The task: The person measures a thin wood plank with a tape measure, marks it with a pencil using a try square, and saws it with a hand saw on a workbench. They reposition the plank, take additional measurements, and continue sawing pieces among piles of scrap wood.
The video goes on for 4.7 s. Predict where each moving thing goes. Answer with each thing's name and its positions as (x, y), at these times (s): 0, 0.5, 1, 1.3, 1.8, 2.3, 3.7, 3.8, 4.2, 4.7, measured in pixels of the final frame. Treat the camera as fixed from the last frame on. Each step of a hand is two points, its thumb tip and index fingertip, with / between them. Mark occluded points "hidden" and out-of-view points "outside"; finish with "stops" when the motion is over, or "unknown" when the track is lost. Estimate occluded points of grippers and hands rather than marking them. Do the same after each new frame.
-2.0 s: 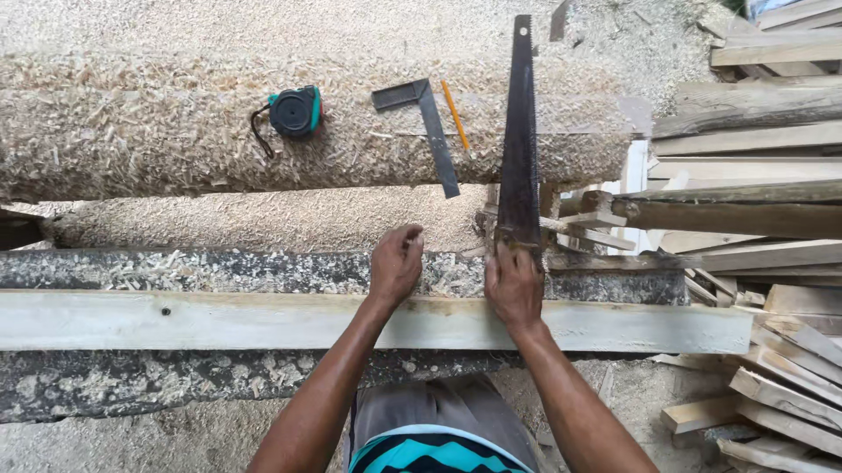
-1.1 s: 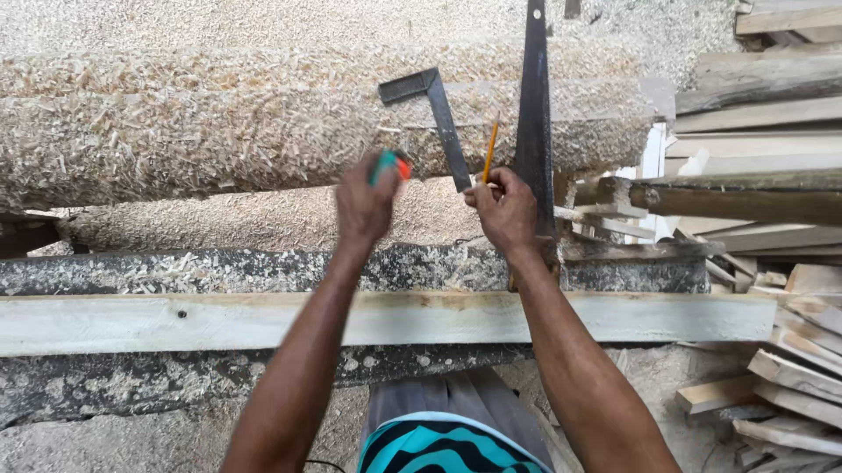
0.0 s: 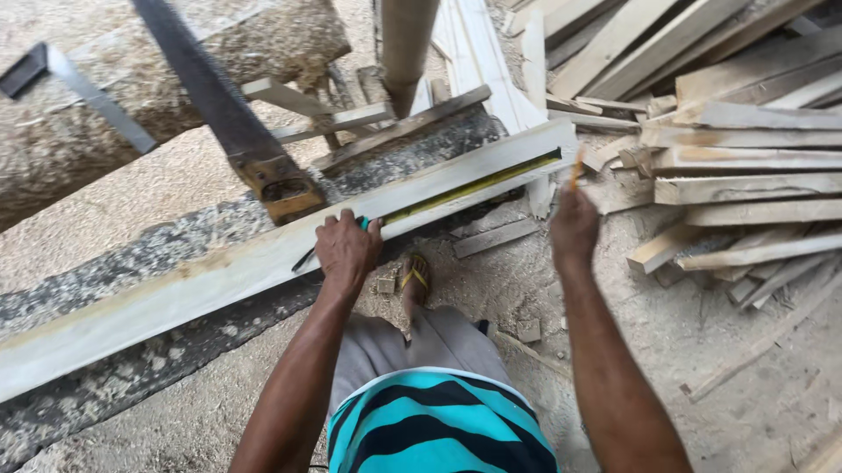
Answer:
teal and black tape measure: (355, 227) (379, 212) (243, 259) (190, 283) hidden hidden hidden hidden (92, 226) outside
orange pencil: (576, 171) (540, 259) (399, 253) (325, 264) (283, 285) (278, 286) (221, 179) (222, 163) (222, 128) (201, 124)
metal try square: (87, 89) (87, 89) (87, 89) (87, 89) (87, 89) (87, 89) (87, 89) (87, 89) (124, 89) (65, 80)
left hand: (379, 223)/(348, 223) (399, 209)/(366, 205) (277, 253)/(241, 254) (227, 277)/(191, 281) (237, 277)/(200, 282) (234, 275)/(207, 276) (272, 233)/(246, 230) (269, 238)/(244, 239) (144, 222)/(126, 231) (48, 153)/(27, 154)
right hand: (560, 189)/(552, 202) (533, 251)/(510, 257) (367, 252)/(371, 245) (292, 261)/(295, 253) (253, 279)/(258, 273) (251, 277)/(256, 273) (188, 175)/(210, 189) (188, 162)/(212, 175) (195, 144)/(216, 140) (165, 155)/(169, 161)

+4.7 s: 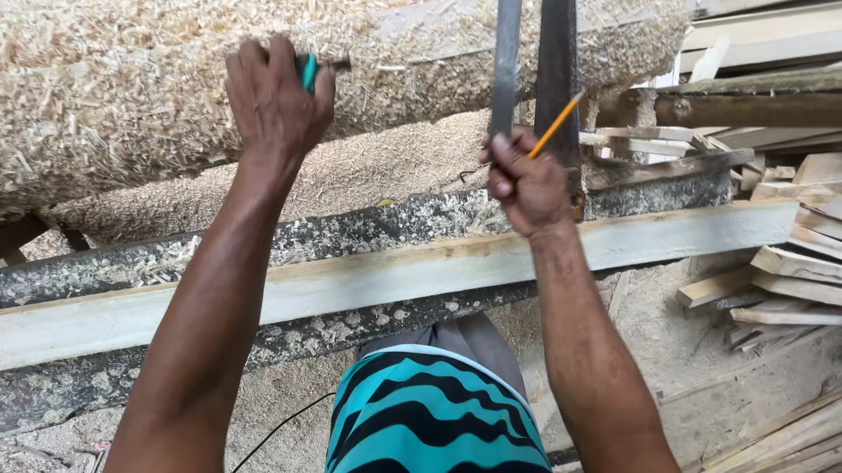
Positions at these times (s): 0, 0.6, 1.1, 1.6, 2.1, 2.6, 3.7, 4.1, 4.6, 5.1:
teal and black tape measure: (300, 74) (276, 39) stops
orange pencil: (555, 126) (492, 283) (498, 298) (515, 294) (485, 269) (493, 334) (519, 56) (459, 27) (446, 31) (446, 31)
metal try square: (507, 59) (458, 241) (458, 258) (459, 262) (459, 261) (461, 262) (491, 58) (413, 62) stops
hand saw with wooden handle: (558, 92) (558, 92) (558, 92) (558, 92) (558, 92) (558, 92) (558, 92) (558, 92) (558, 92) (549, 75)
left hand: (322, 73)/(295, 63) (435, 189)/(422, 155) (450, 227)/(438, 199) (452, 228)/(439, 201) (452, 227)/(439, 200) (455, 228)/(441, 202) (462, 238)/(448, 205) (466, 247)/(454, 220) (463, 246)/(450, 222) (461, 256)/(444, 212)
right hand: (501, 142)/(495, 146) (455, 292)/(451, 290) (477, 291)/(472, 291) (495, 266)/(492, 248) (465, 244)/(462, 219) (473, 313)/(466, 292) (491, 78)/(495, 82) (449, 55)/(469, 29) (472, 65)/(492, 52) (529, 196)/(539, 189)

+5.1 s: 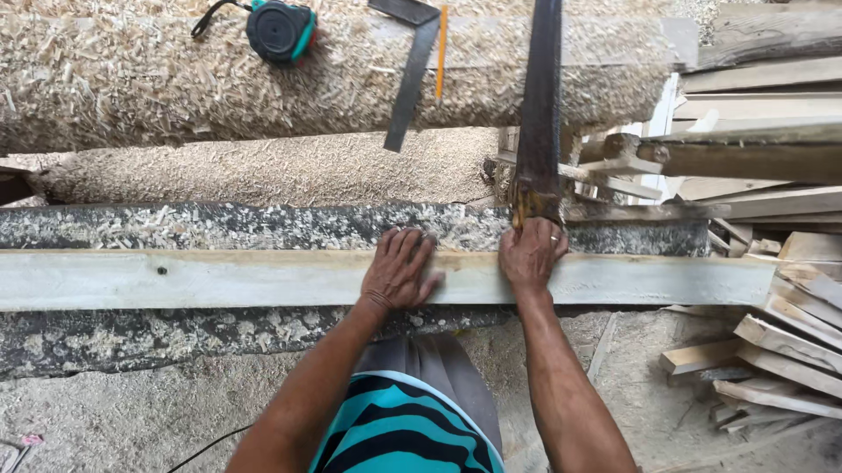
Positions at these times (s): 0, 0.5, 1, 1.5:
hand saw with wooden handle: (541, 116) (530, 227) (706, 355) (736, 276)
long pale wood plank: (391, 279) (421, 283) (535, 301) (659, 292)
left hand: (438, 278)/(427, 233) (428, 293)/(444, 239) (528, 319)/(547, 258) (635, 304)/(655, 251)
right hand: (512, 229)/(523, 223) (577, 362)/(582, 361) outside (760, 399)/(756, 400)

